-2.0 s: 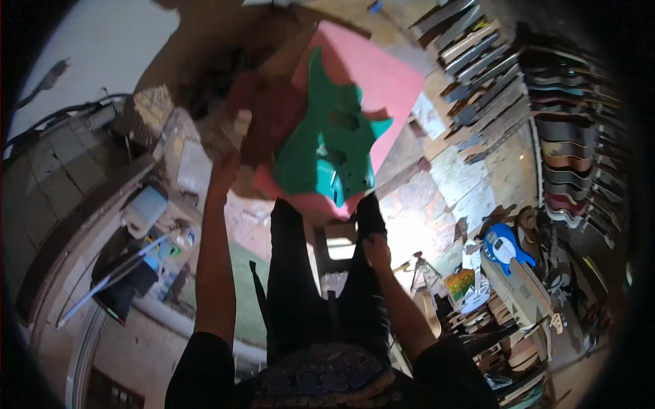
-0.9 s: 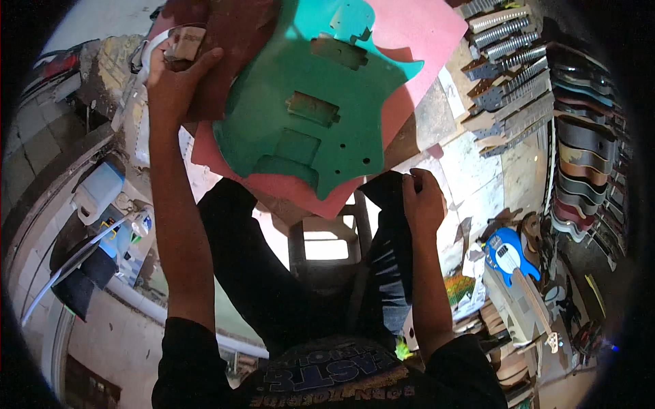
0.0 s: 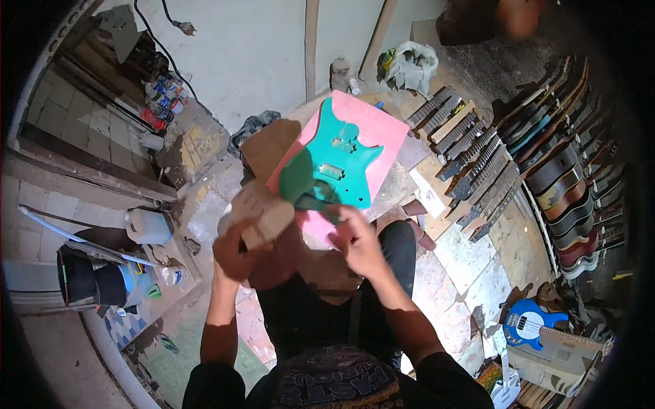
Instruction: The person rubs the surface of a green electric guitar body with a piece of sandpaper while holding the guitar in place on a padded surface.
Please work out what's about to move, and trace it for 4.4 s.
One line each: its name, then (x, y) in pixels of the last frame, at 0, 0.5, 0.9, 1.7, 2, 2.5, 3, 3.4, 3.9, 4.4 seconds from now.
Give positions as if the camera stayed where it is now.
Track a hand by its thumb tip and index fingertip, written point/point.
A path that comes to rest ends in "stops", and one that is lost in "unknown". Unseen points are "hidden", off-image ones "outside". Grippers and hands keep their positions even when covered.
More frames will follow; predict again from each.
wooden sanding block: (266, 225) (245, 273) (245, 276) (236, 245) (312, 225) (324, 228) (310, 231) stops
long reddish sandpaper strip: (268, 251) (264, 298) (282, 322) (290, 298) (300, 301) (305, 299) (284, 290) (278, 286) (298, 273) (283, 273)
left hand: (270, 245)/(249, 220) (241, 295)/(214, 269) (244, 305)/(215, 270) (223, 240)/(223, 236) (303, 220)/(299, 214) (308, 222)/(301, 215) (334, 281)/(330, 277) (331, 270)/(332, 265) (308, 247)/(298, 230) (341, 248)/(337, 251)
right hand: (328, 234)/(330, 211) (312, 301)/(299, 272) (305, 316)/(298, 294) (343, 291)/(344, 285) (355, 302)/(356, 297) (361, 298)/(360, 291) (357, 281)/(357, 275) (358, 262)/(353, 257) (347, 273)/(344, 276) (351, 273)/(344, 278)

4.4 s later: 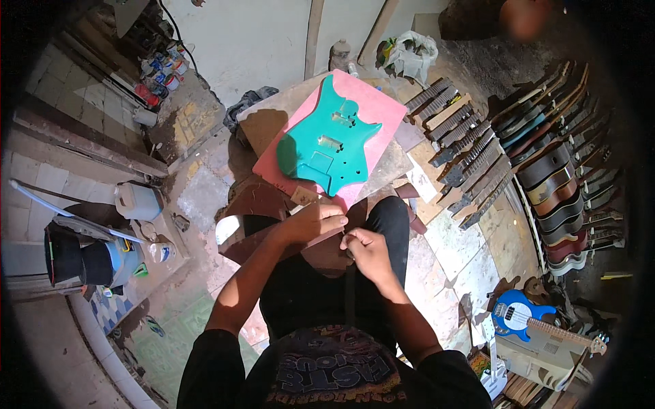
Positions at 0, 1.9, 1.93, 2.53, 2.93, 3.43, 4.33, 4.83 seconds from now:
long reddish sandpaper strip: (278, 241) (262, 264) (262, 265) (266, 266) (265, 258) (278, 239) (263, 250) (266, 247)
left hand: (339, 217)/(334, 221) (334, 247)/(332, 243) (334, 248)/(332, 243) (342, 271)/(332, 272) (335, 264)/(330, 265) (326, 254)/(330, 239) (336, 253)/(334, 248) (339, 255)/(334, 253)
right hand: (348, 242)/(342, 247) (350, 244)/(348, 240) (350, 244)/(348, 240) (344, 265)/(347, 261) (344, 256)/(343, 261) (357, 234)/(357, 229) (347, 252)/(347, 247) (346, 251)/(349, 247)

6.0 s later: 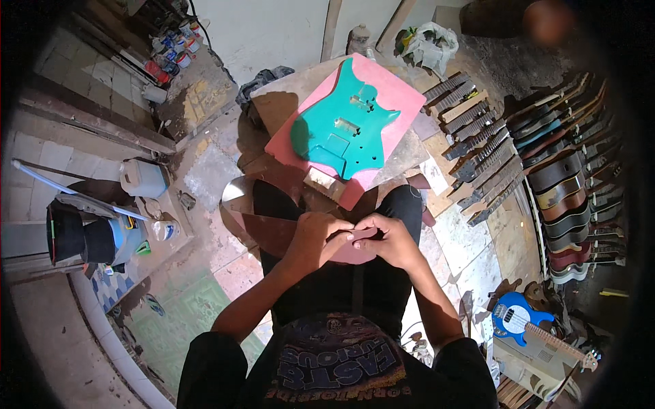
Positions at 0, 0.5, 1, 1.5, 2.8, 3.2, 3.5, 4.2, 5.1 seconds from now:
long reddish sandpaper strip: (276, 234) (280, 238) (346, 224) (364, 232) (357, 240) (365, 256) (370, 247) (406, 251) (419, 277)
left hand: (348, 239)/(348, 228) (355, 251)/(353, 245) (278, 223)/(261, 214) (267, 216)/(262, 211) (331, 199)/(331, 215) (348, 211)/(345, 219) (351, 241)/(347, 218) (395, 258)/(400, 229) (432, 257)/(432, 252)
right hand: (359, 241)/(358, 230) (367, 249)/(366, 240) (459, 219)/(459, 217) (505, 230)/(504, 229) (379, 227)/(379, 217) (351, 230)/(355, 224) (407, 197)/(404, 200) (400, 243)/(406, 233) (448, 261)/(447, 257)

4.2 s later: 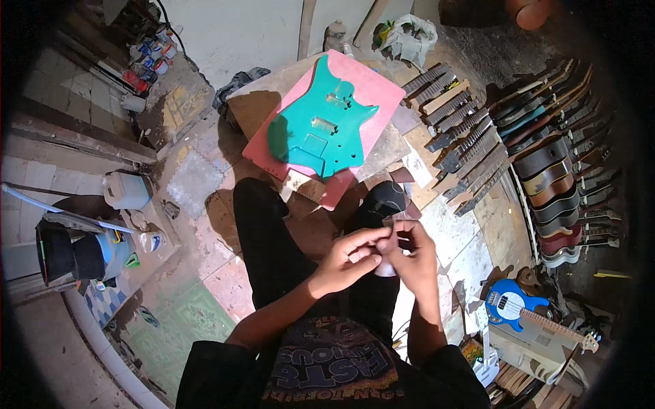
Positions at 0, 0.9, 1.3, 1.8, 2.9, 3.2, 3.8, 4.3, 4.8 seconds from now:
long reddish sandpaper strip: (389, 251) (405, 275) (405, 284) (402, 290) (388, 233) (389, 229) (396, 273) (387, 260) (392, 224)
left hand: (379, 259)/(382, 228) (417, 255)/(417, 250) (413, 260)/(411, 256) (406, 271)/(407, 266) (398, 264)/(395, 265) (400, 264)/(396, 262) (405, 251)/(403, 249) (400, 238)/(395, 236) (410, 262)/(412, 255)
right hand: (383, 243)/(389, 232) (434, 258)/(432, 254) (425, 266)/(424, 260) (421, 274)/(419, 267) (409, 264)/(404, 265) (406, 267)/(405, 271) (419, 257)/(411, 256) (404, 280)/(406, 267) (418, 264)/(419, 260)

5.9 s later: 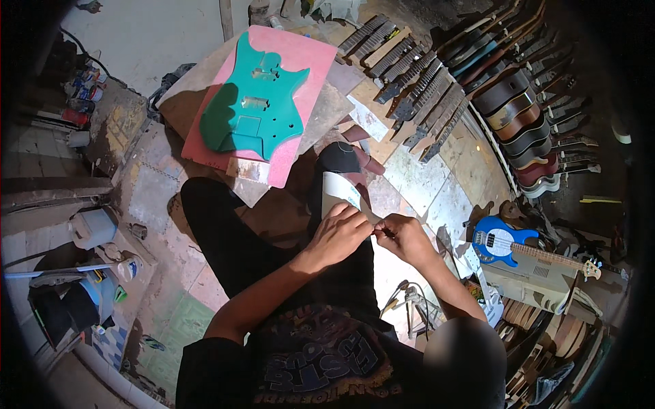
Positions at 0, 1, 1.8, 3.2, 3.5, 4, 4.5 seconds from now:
wooden sanding block: (248, 170) (248, 170) (248, 170) (241, 167) (256, 169) (286, 204) (287, 209)
long reddish sandpaper strip: (343, 194) (344, 193) (339, 165) hidden hidden hidden hidden
small reddish sandpaper piece: hidden hidden hidden (214, 189) (230, 182) (275, 183) (278, 188)
left hand: (365, 233)/(366, 229) (362, 227)/(364, 225) (369, 188)/(372, 184) (203, 206)/(203, 201) (223, 197)/(220, 191) (262, 190)/(255, 177) (268, 189)/(260, 181)
right hand: (378, 239)/(380, 231) (375, 225)/(372, 227) (381, 176)/(375, 183) (254, 182)/(255, 164) (257, 188)/(260, 165) (279, 190)/(272, 174) (290, 178)/(275, 178)

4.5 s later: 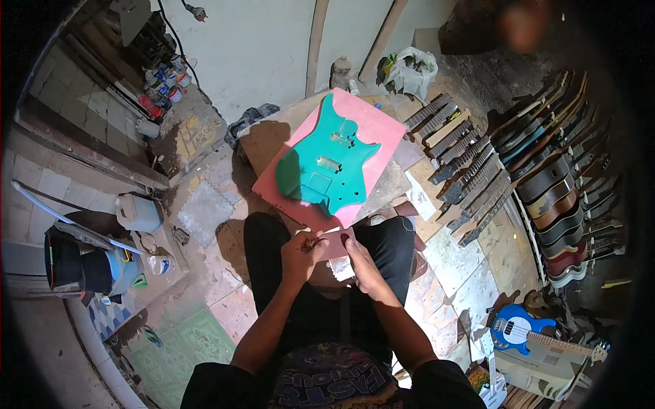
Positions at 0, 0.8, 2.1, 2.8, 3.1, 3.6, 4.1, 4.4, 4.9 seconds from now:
green electric guitar body: (327, 162) (327, 162) (329, 161) (327, 175) (329, 174) (324, 175) (325, 174) stops
wooden sanding block: (340, 264) (345, 221) (335, 200) (354, 176) (341, 192) (346, 181) (358, 165) (342, 190) (336, 209)
small reddish sandpaper piece: (334, 244) (343, 224) (340, 209) (358, 185) (347, 200) (351, 188) (363, 172) (347, 197) (342, 217)
left hand: (324, 243)/(319, 234) (328, 223)/(320, 201) (317, 168)/(303, 146) (313, 181)/(303, 156) stops
right hand: (346, 239)/(333, 235) (353, 221)/(345, 212) (340, 213)/(335, 198) (354, 196)/(352, 181) (345, 210)/(341, 194) (351, 202)/(348, 185) (362, 190)/(359, 172) (347, 213)/(341, 197) (343, 222)/(337, 204)

